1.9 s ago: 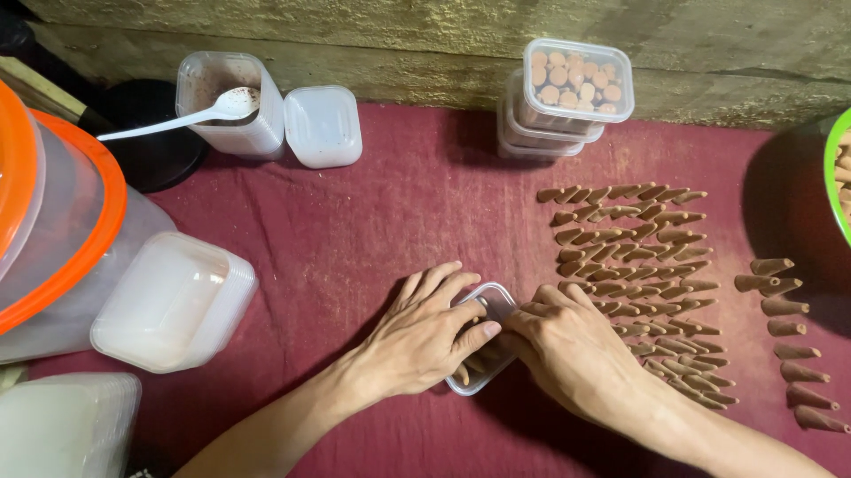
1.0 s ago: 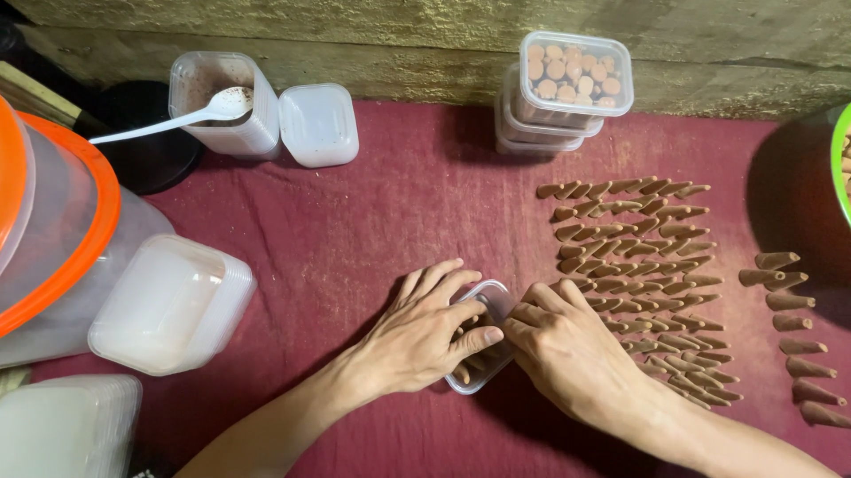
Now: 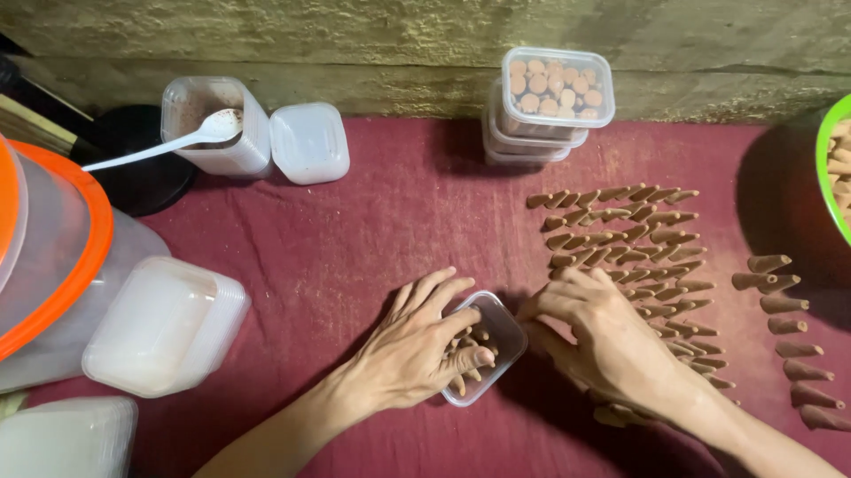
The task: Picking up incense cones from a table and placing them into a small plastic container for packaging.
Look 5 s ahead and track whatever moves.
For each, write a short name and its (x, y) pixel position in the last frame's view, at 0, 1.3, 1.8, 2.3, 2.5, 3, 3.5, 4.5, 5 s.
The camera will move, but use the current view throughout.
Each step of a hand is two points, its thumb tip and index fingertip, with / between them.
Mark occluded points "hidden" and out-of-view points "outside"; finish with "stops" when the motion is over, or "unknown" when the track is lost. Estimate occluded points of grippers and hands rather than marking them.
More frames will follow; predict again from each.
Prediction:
brown incense cone: (537, 200) (544, 198) (504, 299) (486, 317) (480, 316) (478, 317) (476, 317) (474, 315) hidden
left hand: (487, 356)/(481, 321) (548, 214)/(537, 203) (494, 349)/(501, 303) (462, 354)/(464, 330) (437, 361)/(433, 348) (459, 390)/(435, 346) (447, 386)/(437, 360) (443, 360)/(434, 369) (441, 360)/(433, 372)
right hand: (541, 340)/(522, 314) (551, 212)/(552, 201) (510, 325)/(502, 303) (482, 331)/(483, 325) (485, 329)/(491, 329) (486, 331)/(489, 328) (485, 328)/(484, 321) (480, 329)/(481, 328) (478, 331)/(480, 324)

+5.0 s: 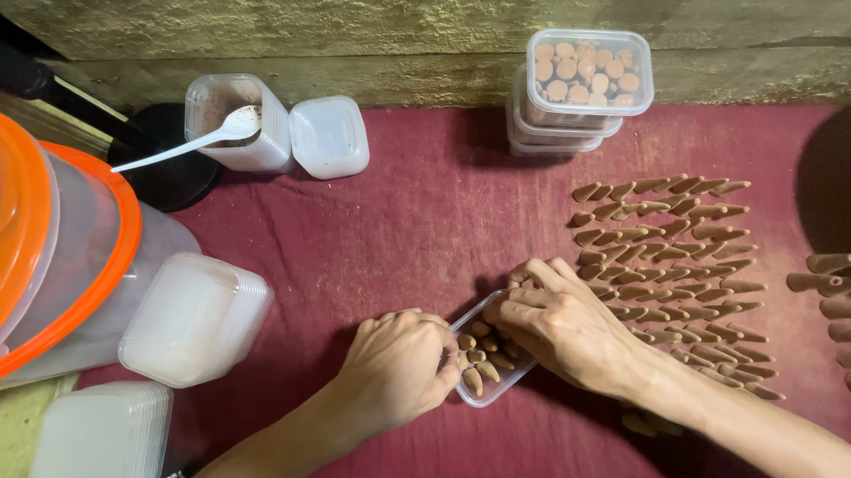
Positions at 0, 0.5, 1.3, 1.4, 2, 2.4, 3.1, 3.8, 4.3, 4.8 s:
left hand: (459, 358)/(450, 369) (462, 359)/(455, 362) (462, 355)/(452, 353) (462, 353)/(452, 350) (459, 356)/(452, 352) (456, 357)/(453, 354) (463, 360)/(459, 346) (470, 367)/(462, 342) (592, 463)/(588, 441) outside
right hand: (497, 330)/(500, 323) (495, 331)/(499, 326) (501, 332)/(502, 328) (500, 333)/(497, 323) (500, 330)/(501, 326) (497, 333)/(501, 325) (503, 342)/(500, 333) (517, 335)/(496, 321) (695, 422)/(699, 399) outside

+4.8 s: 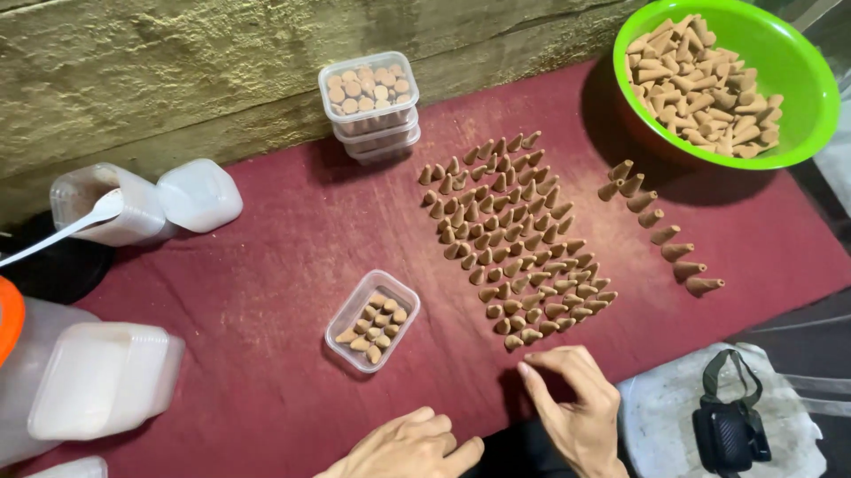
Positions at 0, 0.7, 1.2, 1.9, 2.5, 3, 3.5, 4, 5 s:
brown incense cone with hollow tip: (609, 190) (609, 190) (609, 190) (609, 190) (609, 190) (609, 190) (615, 187) (591, 238) (400, 302)
left hand: (451, 462)/(458, 451) (513, 453)/(512, 379) (525, 423)/(509, 343) (519, 400)/(504, 337) (531, 350)/(521, 333) (658, 204)/(633, 177) (595, 209)/(607, 189) (594, 240)/(593, 236) (385, 316)/(389, 305)
right hand: (521, 366)/(527, 364) (517, 350)/(529, 335) (518, 358)/(525, 342) (530, 348)/(538, 331) (569, 330)/(579, 329) (633, 197)/(649, 174) (614, 192)/(621, 177) (590, 241)/(602, 229) (399, 316)/(403, 288)

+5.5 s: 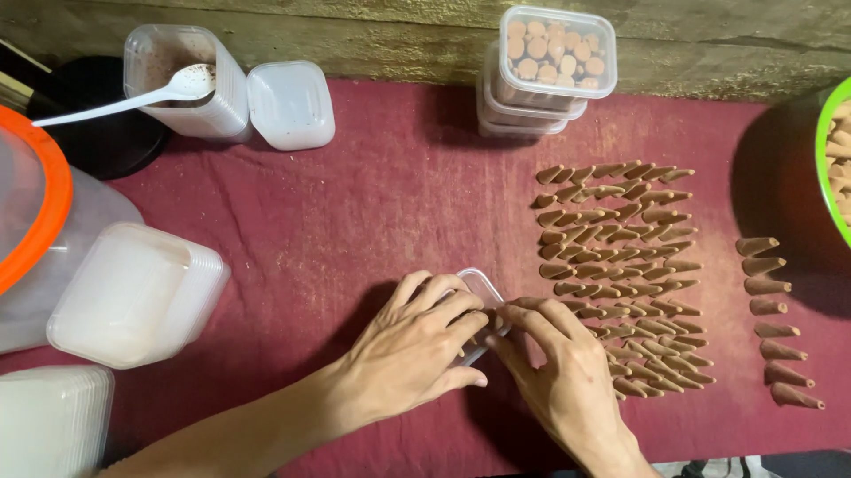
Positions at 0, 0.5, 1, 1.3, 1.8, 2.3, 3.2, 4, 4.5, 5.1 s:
brown incense cone with hollow tip: (794, 396) (794, 396) (794, 396) (794, 396) (794, 396) (794, 396) (794, 396) (797, 397) (786, 425) (591, 353)
left hand: (484, 385)/(485, 318) (490, 380)/(487, 308) (497, 371)/(498, 316) (499, 371)/(491, 310) (500, 361)/(493, 307) (500, 364)/(500, 304) (678, 406)/(677, 369) (789, 445)/(815, 394) outside/(829, 427) (593, 349)/(582, 349)
right hand: (489, 338)/(499, 309) (490, 352)/(493, 307) (504, 358)/(505, 319) (501, 356)/(501, 314) (509, 346)/(504, 303) (508, 350)/(505, 307) (714, 377)/(738, 354) (808, 406)/(824, 404) (783, 428)/(795, 420) (597, 380)/(616, 351)

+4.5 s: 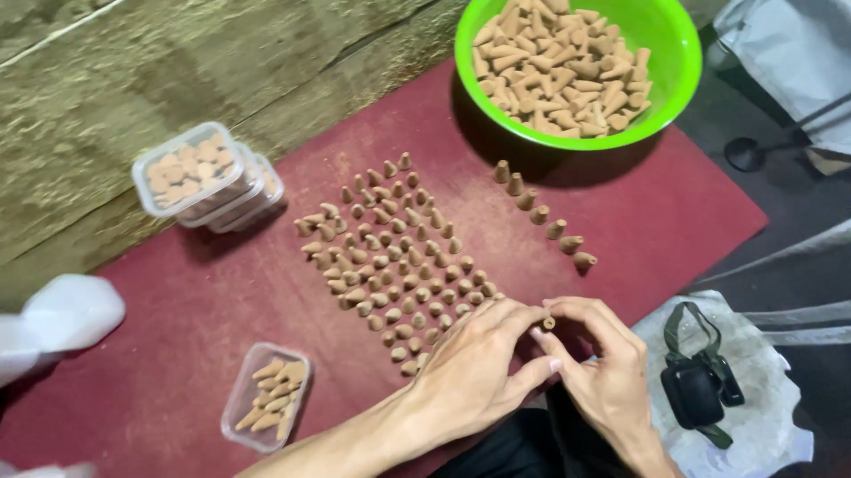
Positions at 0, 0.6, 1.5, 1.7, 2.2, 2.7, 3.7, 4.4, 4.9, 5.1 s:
brown incense cone with hollow tip: (547, 324) (311, 379) (282, 365) (285, 361) (278, 364) (286, 360) (288, 362) (300, 367) stops
left hand: (558, 361)/(551, 313) (264, 392)/(271, 392) (268, 401)/(261, 371) (271, 400)/(261, 368) (275, 403)/(265, 371) (278, 412)/(266, 362) (265, 388)/(267, 365) (314, 370)/(293, 340) (514, 346)/(513, 313) (559, 320)/(559, 281)
right hand: (539, 330)/(547, 316) (302, 407)/(302, 376) (255, 385)/(254, 369) (261, 385)/(263, 363) (259, 392)/(255, 368) (269, 391)/(274, 369) (275, 379)/(283, 365) (335, 365)/(341, 350) (565, 293)/(569, 291) (592, 279)/(605, 265)

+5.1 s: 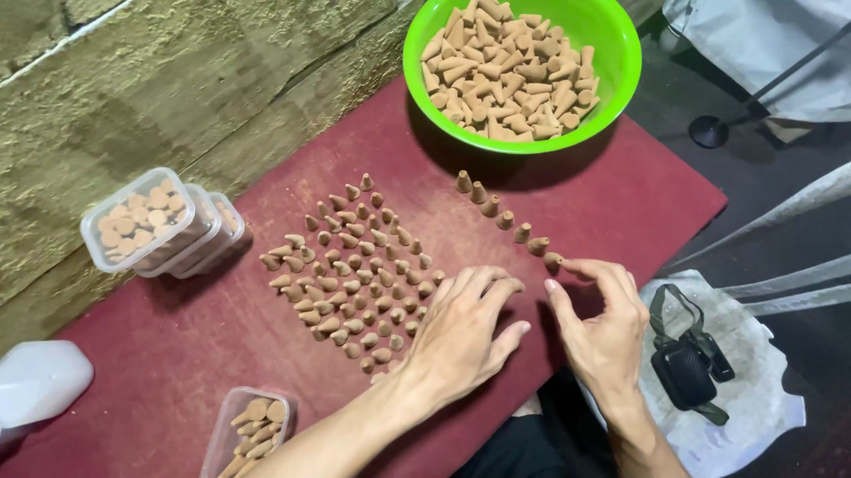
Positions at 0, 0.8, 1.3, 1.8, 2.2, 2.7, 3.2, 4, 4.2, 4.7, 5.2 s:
brown incense cone with hollow tip: (477, 193) (471, 196) (457, 210) (266, 377) (164, 446) (204, 428) (195, 429) (208, 414) (202, 414) (204, 416) (209, 432)
left hand: (525, 328)/(520, 289) (465, 219)/(469, 188) (453, 241)/(460, 199) (258, 399)/(250, 365) (189, 440)/(183, 416) (223, 421)/(230, 405) (218, 412)/(226, 404) (246, 399)/(240, 387) (240, 404)/(237, 390) (254, 403)/(240, 396) (224, 390)/(190, 367)
right hand: (553, 283)/(563, 267) (473, 202)/(475, 186) (464, 208)/(465, 197) (310, 367)/(311, 348) (196, 448)/(191, 417) (232, 426)/(239, 404) (236, 420)/(245, 406) (228, 433)/(235, 407) (246, 441)/(248, 412) (243, 449)/(243, 413) (247, 465)/(255, 418)

